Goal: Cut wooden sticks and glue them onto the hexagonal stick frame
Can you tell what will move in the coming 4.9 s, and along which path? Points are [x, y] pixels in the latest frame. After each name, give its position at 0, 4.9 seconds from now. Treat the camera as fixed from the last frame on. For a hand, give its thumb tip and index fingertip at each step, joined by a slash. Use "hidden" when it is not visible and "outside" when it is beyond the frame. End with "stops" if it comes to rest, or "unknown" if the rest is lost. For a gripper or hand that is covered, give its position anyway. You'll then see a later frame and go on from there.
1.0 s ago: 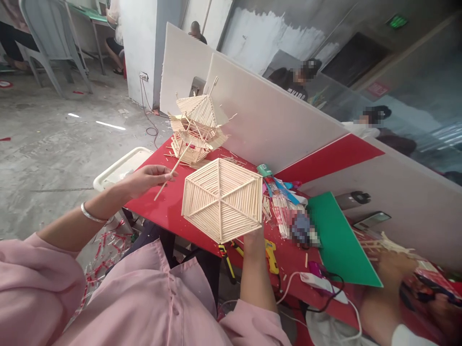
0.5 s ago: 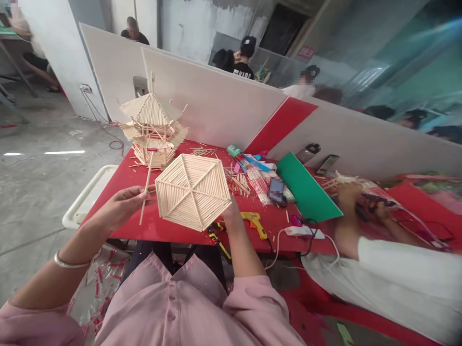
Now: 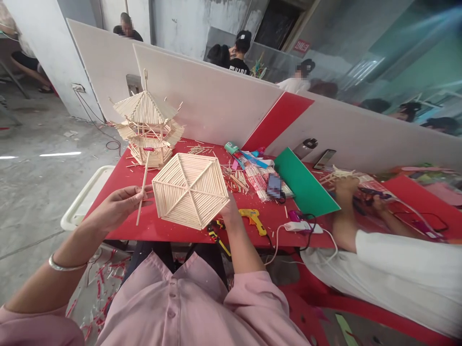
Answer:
right hand: [214, 182]/[207, 185] [215, 188]/[216, 190]

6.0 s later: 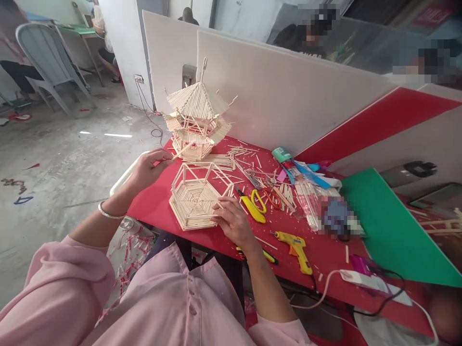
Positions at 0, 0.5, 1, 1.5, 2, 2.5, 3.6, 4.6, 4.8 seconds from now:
long wooden stick: [180, 154] [201, 162] [200, 177] [209, 182] [215, 183] [216, 182] [214, 183] [203, 180] [203, 180]
left hand: [172, 162]/[172, 164] [183, 170]/[185, 174] [192, 178]/[189, 187] [199, 182]/[196, 192] [199, 181]/[197, 191] [200, 180]/[199, 187] [201, 182]/[201, 185] [181, 180]/[176, 186] [181, 180]/[174, 186]
right hand: [212, 217]/[211, 217] [222, 219]/[226, 203] [239, 223]/[235, 219] [239, 225]/[234, 222] [247, 197]/[243, 193] [241, 192]/[234, 182] [235, 196]/[228, 182] [237, 192]/[228, 183] [231, 186]/[226, 180]

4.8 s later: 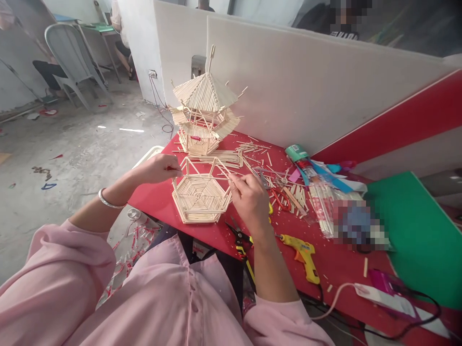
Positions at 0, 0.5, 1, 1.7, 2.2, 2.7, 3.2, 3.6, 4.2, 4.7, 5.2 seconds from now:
long wooden stick: [204, 174] [203, 175] [203, 178] [204, 178] [202, 173] [207, 190] [207, 172] [210, 172] [213, 201] [211, 205] [211, 206]
left hand: [181, 173]/[175, 179] [180, 174]/[173, 180] [180, 176]/[175, 181] [179, 178]/[177, 180] [185, 160]/[184, 162] [201, 158]/[198, 160] [205, 179]/[195, 183] [197, 188]/[184, 188] [191, 192]/[184, 192] [197, 193]/[189, 192] [196, 193]/[191, 195]
right hand: [232, 182]/[228, 175] [222, 178]/[220, 180] [223, 178]/[221, 180] [223, 179]/[221, 180] [219, 187]/[220, 188] [204, 197]/[206, 203] [200, 173]/[204, 183] [195, 173]/[201, 189] [240, 208]/[233, 204] [229, 219]/[221, 215] [229, 225]/[221, 221]

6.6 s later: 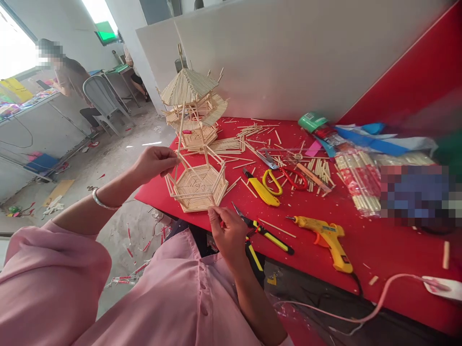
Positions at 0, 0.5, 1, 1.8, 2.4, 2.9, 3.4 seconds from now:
long wooden stick: [180, 135] [163, 141] [195, 181] [225, 198] [246, 209] [259, 191] [223, 151]
left hand: [180, 162]/[175, 169] [167, 170]/[167, 174] [162, 178]/[162, 173] [189, 206]/[192, 205] [211, 197]/[222, 194] [234, 208]/[243, 203] [230, 222]/[242, 214]
right hand: [211, 211]/[208, 210] [192, 201]/[187, 198] [185, 178]/[182, 174] unknown

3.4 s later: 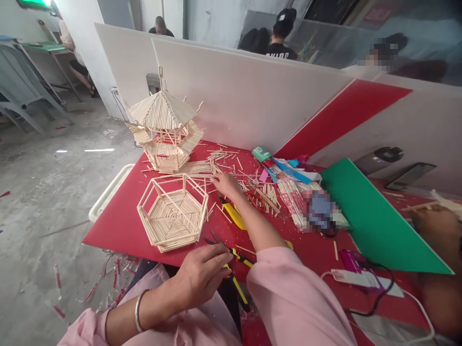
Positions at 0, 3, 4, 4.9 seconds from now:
long wooden stick: [199, 176] [130, 184] [151, 182] [154, 189]
scissors with yellow and red handles: [243, 198] [243, 198] [246, 199] [268, 199]
left hand: [226, 268]/[237, 258] [132, 217]/[134, 210] [145, 213]/[149, 206] [148, 206]/[147, 213]
right hand: [211, 179]/[211, 185] [266, 220]/[262, 212] [250, 210]/[252, 198] [254, 204]/[253, 195]

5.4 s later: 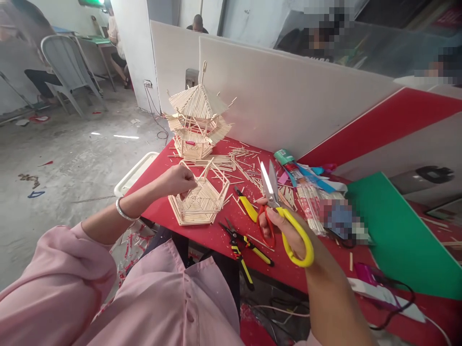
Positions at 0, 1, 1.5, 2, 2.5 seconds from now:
scissors with yellow and red handles: [278, 211] hidden hidden [237, 233] [235, 233]

